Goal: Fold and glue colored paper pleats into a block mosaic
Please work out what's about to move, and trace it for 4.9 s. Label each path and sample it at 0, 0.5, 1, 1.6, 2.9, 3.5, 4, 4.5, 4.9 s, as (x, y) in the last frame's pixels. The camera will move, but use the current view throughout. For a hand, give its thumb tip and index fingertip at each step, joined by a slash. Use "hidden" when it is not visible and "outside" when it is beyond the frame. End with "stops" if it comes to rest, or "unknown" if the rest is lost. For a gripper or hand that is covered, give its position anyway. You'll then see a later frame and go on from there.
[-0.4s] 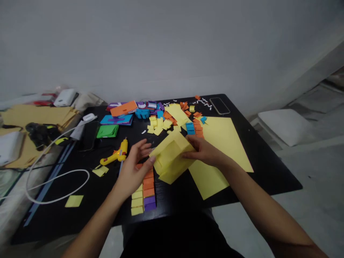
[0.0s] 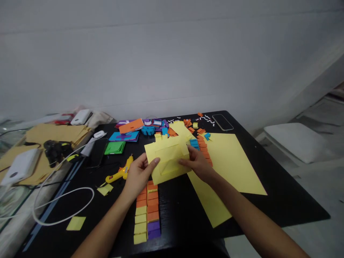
folded yellow paper card: (168, 159) (167, 166) (166, 168) (167, 171) (166, 168) (170, 175) (164, 154) (164, 157) (161, 158)
left hand: (161, 159)/(159, 156) (158, 163)/(153, 166) (160, 169)/(160, 161) (159, 168)/(157, 171) (159, 168)/(155, 165) (160, 177)/(159, 175) (150, 159)/(151, 157) (152, 159)/(147, 158) (153, 159)/(139, 150)
right hand: (177, 161)/(177, 150) (179, 171)/(173, 158) (176, 166)/(173, 161) (177, 165)/(176, 160) (176, 163)/(177, 159) (173, 171)/(173, 167) (170, 150)/(167, 147) (168, 150)/(166, 150) (169, 150)/(168, 150)

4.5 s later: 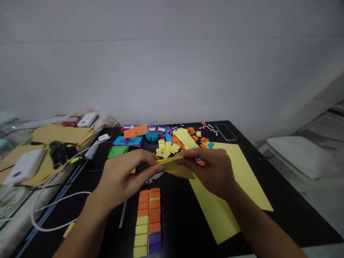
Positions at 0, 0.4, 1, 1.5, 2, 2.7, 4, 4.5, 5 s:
folded yellow paper card: (174, 166) (172, 166) (173, 167) (172, 168) (170, 166) (168, 158) (167, 167) (165, 176) (163, 176)
left hand: (160, 166)/(156, 165) (162, 167)/(149, 157) (161, 159)/(160, 155) (155, 152)/(152, 153) (157, 162)/(163, 154) (160, 156)/(164, 155) (155, 167)/(160, 162) (162, 180)/(164, 169) (160, 165)/(160, 161)
right hand: (177, 158)/(175, 158) (178, 159)/(177, 158) (177, 157)/(177, 156) (173, 163)/(173, 155) (174, 161)/(171, 156) (174, 155)/(178, 142) (177, 167)/(182, 158) (176, 173)/(181, 164) (177, 162)/(180, 161)

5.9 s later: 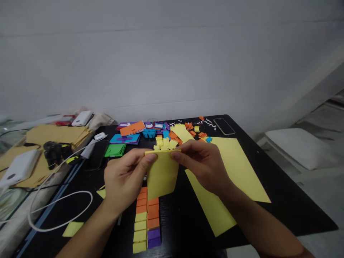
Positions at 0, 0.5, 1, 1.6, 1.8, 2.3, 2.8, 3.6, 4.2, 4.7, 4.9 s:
folded yellow paper card: (162, 173) (163, 176) (161, 172) (159, 168) (160, 175) (149, 152) (152, 152) (159, 152) (158, 142) (161, 150) (161, 150)
left hand: (152, 155)/(156, 156) (155, 154)/(158, 156) (148, 143)/(149, 149) (148, 142)/(147, 146) (157, 150)/(152, 156) (137, 134)/(136, 137) (141, 134)/(140, 138) (117, 125)/(149, 135) (144, 142)/(148, 136) (148, 147)/(149, 141) (150, 150)/(152, 146)
right hand: (169, 156)/(173, 158) (164, 159)/(169, 157) (160, 162)/(164, 164) (161, 163)/(175, 167) (160, 170)/(171, 171) (173, 152)/(177, 155) (165, 150)/(171, 159) (182, 138)/(172, 133) (180, 135)/(182, 144) (176, 145)/(172, 140) (174, 148)/(170, 141)

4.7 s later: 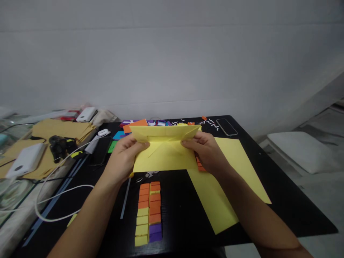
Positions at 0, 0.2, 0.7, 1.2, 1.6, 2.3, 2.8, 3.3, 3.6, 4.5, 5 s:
folded yellow paper card: (166, 147) (165, 147) (194, 202) (189, 206) (188, 209) (195, 215) (195, 217) (195, 212) (196, 211) (193, 210) (196, 212)
orange, yellow and purple pleat block: (149, 212) (149, 212) (149, 212) (151, 212) (148, 227) (176, 206) stops
left hand: (153, 144)/(154, 138) (155, 147)/(156, 143) (150, 186)/(151, 179) (167, 237)/(165, 209) (148, 246)/(157, 221) (181, 233)/(183, 206) (180, 237)/(182, 211) (181, 238)/(182, 212) (180, 235)/(182, 212) (179, 236)/(181, 213) (176, 234)/(182, 211)
right hand: (180, 142)/(177, 138) (179, 145)/(175, 139) (196, 188)/(195, 190) (194, 195)/(191, 179) (189, 192)/(184, 188) (193, 199)/(187, 187) (190, 199)/(187, 193) (191, 214)/(185, 206) (193, 227)/(188, 210) (192, 227)/(185, 206) (203, 162)/(211, 153)

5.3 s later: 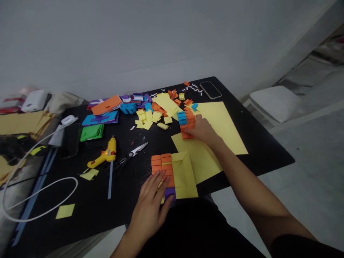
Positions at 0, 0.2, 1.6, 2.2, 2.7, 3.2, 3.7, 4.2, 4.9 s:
folded yellow paper card: (182, 176) (182, 176) (182, 176) hidden hidden hidden hidden hidden (161, 163)
orange, yellow and purple pleat block: (163, 178) (163, 178) (162, 178) (163, 178) (162, 177) (163, 177) (163, 177) (165, 184) hidden
orange and blue pleat block: (188, 125) (187, 126) (185, 173) (184, 177) (183, 176) (183, 174) (183, 174) (186, 178) hidden
left hand: (167, 195)/(170, 178) (168, 194)/(170, 178) (170, 194)/(171, 178) (170, 194)/(171, 178) (170, 194)/(171, 178) (170, 194)/(171, 178) (170, 196)/(171, 178) (165, 204)/(173, 185) (141, 140)/(147, 133)
right hand: (183, 131)/(192, 121) (184, 131)/(193, 122) (186, 178)/(195, 160) (176, 186)/(173, 162) (176, 182)/(173, 159) (175, 181)/(173, 157) (174, 182)/(173, 159) (185, 204)/(178, 190) (163, 138)/(174, 135)

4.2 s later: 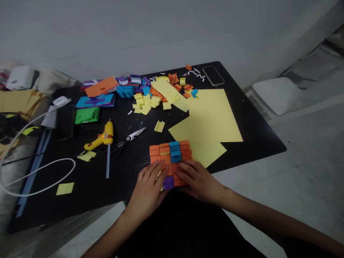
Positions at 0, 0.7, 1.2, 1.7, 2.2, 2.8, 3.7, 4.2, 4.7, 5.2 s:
folded yellow paper card: hidden (159, 144) (150, 125) (167, 125) (170, 131) (174, 131) (156, 131) (157, 134) (155, 133) (154, 145)
orange, yellow and purple pleat block: (161, 167) hidden hidden (136, 150) (145, 163) (146, 171) stops
orange and blue pleat block: (182, 162) hidden hidden (184, 122) (185, 130) (205, 123) (209, 123) stops
left hand: (161, 185)/(169, 168) (138, 119)/(145, 116) (126, 98)/(133, 102) (136, 162)/(144, 158) (137, 171)/(149, 172) (162, 135)/(159, 127) (137, 117)/(146, 121) (150, 116)/(156, 118) (153, 123)/(142, 119) (143, 127)/(142, 129)
right hand: (180, 185)/(173, 173) (161, 118)/(173, 117) (163, 95)/(166, 100) (187, 134)/(178, 134) (176, 131)/(188, 114) (196, 123)/(198, 111) (164, 107)/(161, 109) (165, 114)/(164, 105) (155, 125)/(152, 122) (157, 136)/(156, 134)

